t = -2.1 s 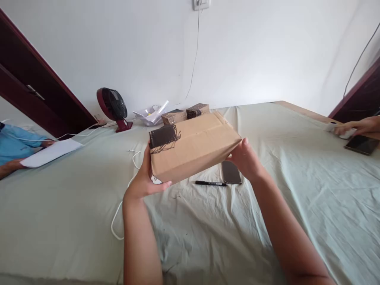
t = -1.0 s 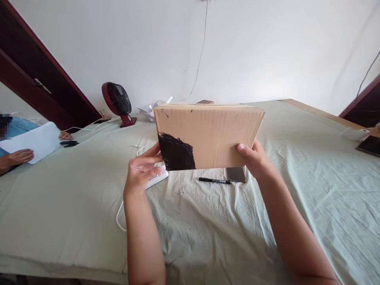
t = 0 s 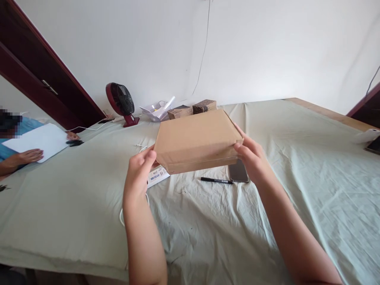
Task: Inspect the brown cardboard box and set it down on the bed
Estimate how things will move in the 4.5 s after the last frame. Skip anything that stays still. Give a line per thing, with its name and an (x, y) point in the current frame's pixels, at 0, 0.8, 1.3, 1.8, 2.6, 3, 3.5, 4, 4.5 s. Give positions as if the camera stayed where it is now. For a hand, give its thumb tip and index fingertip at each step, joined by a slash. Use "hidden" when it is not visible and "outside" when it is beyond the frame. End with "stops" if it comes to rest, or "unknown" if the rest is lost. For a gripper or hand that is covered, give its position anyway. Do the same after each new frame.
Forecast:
brown cardboard box with black patch: (197, 141) (200, 137) (204, 137) (200, 143) (210, 153) (198, 153) (198, 149) (192, 145) (209, 146)
left hand: (158, 150)/(164, 144) (155, 148)/(166, 144) (168, 167)/(168, 155) (159, 148)/(168, 150) (182, 187)/(159, 131) (154, 158)/(168, 142) (155, 167)/(161, 136) (157, 154)/(153, 135) (176, 186)/(168, 140)
right hand: (234, 141)/(229, 124) (230, 150)/(233, 121) (246, 135)/(239, 117) (238, 147)/(235, 120) (250, 139)/(235, 124) (230, 157)/(234, 119) (227, 142)/(232, 126) (224, 146)/(224, 127) (255, 134)/(228, 133)

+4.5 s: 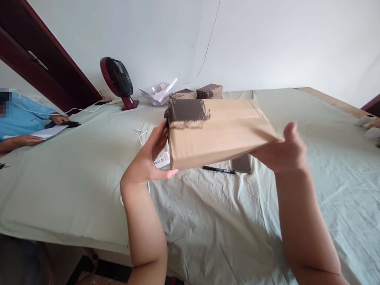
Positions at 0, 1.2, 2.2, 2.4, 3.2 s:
brown cardboard box with black patch: (218, 132) (223, 130) (210, 156) (203, 171) (192, 169)
left hand: (179, 174)/(171, 122) (168, 130)/(176, 123) (173, 144)/(172, 119) (178, 150)/(177, 122) (172, 146)/(172, 137)
right hand: (277, 119)/(240, 119) (292, 133)/(270, 107) (246, 146)/(236, 123) (233, 177)/(215, 145) (225, 146)/(219, 143)

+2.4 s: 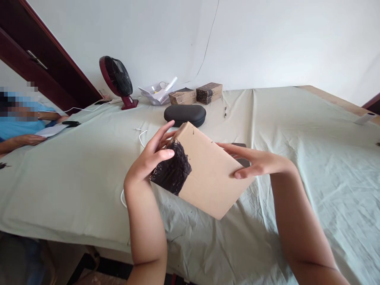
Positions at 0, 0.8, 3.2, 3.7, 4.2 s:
brown cardboard box with black patch: (202, 169) (191, 168) (190, 175) stops
left hand: (177, 149)/(176, 122) (171, 145)/(172, 136) (172, 154)/(188, 158) (169, 155)/(187, 161) (169, 156)/(186, 158)
right hand: (232, 176)/(214, 144) (224, 145)/(218, 142) (207, 164)/(208, 162) stops

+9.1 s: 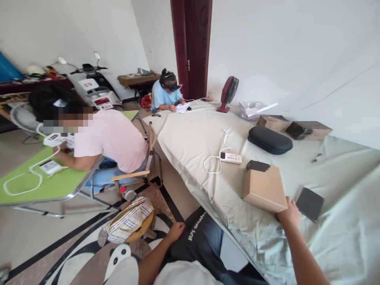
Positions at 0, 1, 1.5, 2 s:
left hand: (194, 220)/(191, 218) (222, 207)/(221, 214) (226, 205)/(227, 209) (227, 203)/(228, 208)
right hand: (283, 202)/(279, 202) (283, 204)/(282, 205) (282, 203)/(282, 204) (294, 204)/(290, 200)

